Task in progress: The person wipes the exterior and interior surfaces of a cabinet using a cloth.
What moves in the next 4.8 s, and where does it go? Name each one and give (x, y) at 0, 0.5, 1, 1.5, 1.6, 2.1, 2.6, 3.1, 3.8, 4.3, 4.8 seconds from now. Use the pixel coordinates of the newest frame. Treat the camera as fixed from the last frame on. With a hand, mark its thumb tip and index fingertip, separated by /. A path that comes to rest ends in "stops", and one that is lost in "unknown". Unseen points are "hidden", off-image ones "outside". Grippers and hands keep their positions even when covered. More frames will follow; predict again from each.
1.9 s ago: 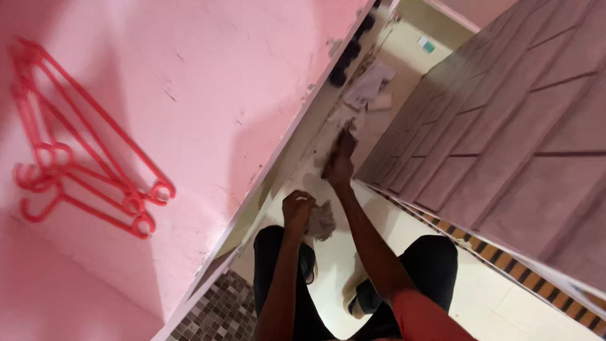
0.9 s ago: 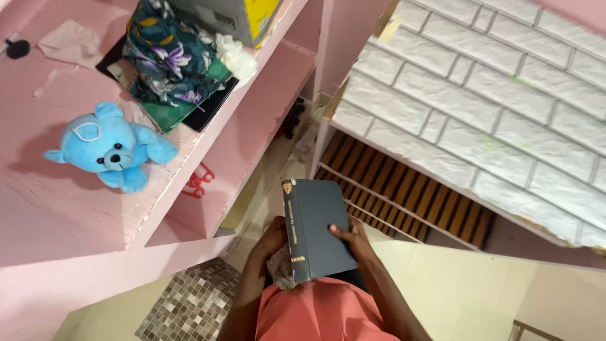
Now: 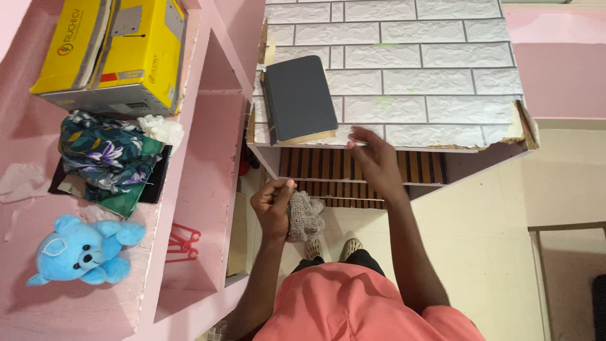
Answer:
gray knitted cloth: (305, 217) (418, 120) (485, 101) (487, 78) (493, 54) (483, 46) (475, 22) (455, 72) (440, 79) (405, 93) (398, 112)
left hand: (290, 183)/(293, 184) (407, 148)/(406, 125) (482, 133)/(473, 99) (477, 109)/(480, 83) (484, 80)/(487, 58) (482, 69)/(478, 50) (478, 49)/(471, 34) (459, 88)/(446, 84) (439, 100)/(434, 83) (399, 118)/(399, 101) (408, 137)/(393, 112)
right hand: (351, 146)/(354, 131) (436, 141)/(438, 118) (502, 121)/(507, 104) (503, 102)/(502, 86) (506, 75)/(506, 56) (505, 65)/(500, 47) (494, 35)/(488, 16) (477, 79)/(463, 68) (466, 89)/(454, 76) (429, 105)/(421, 89) (419, 135)/(411, 112)

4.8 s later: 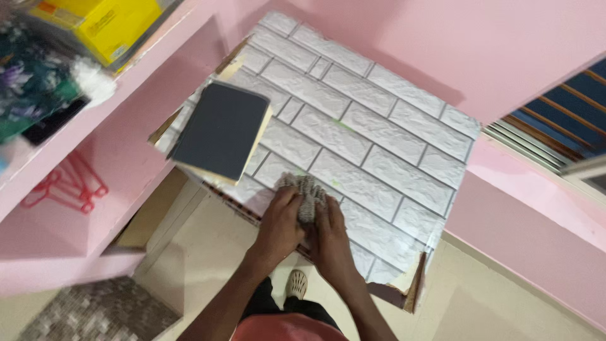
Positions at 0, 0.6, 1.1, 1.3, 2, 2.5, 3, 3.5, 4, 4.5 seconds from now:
gray knitted cloth: (305, 196) (261, 299) outside outside outside outside outside outside outside outside
left hand: (301, 225)/(302, 192) (261, 305)/(258, 286) outside outside outside outside outside outside outside unknown
right hand: (310, 230)/(314, 203) (253, 338)/(244, 296) outside outside outside outside outside outside outside outside

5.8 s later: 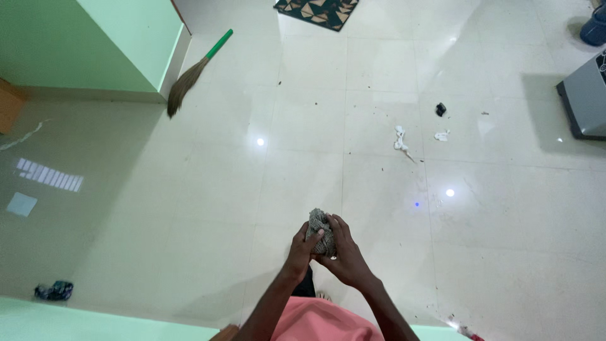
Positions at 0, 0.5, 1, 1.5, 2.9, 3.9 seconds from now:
gray knitted cloth: (321, 234) (316, 86) outside outside outside outside
left hand: (320, 233)/(323, 224) (303, 83)/(308, 82) outside outside outside outside
right hand: (313, 258)/(329, 215) (315, 97)/(318, 79) outside outside outside outside

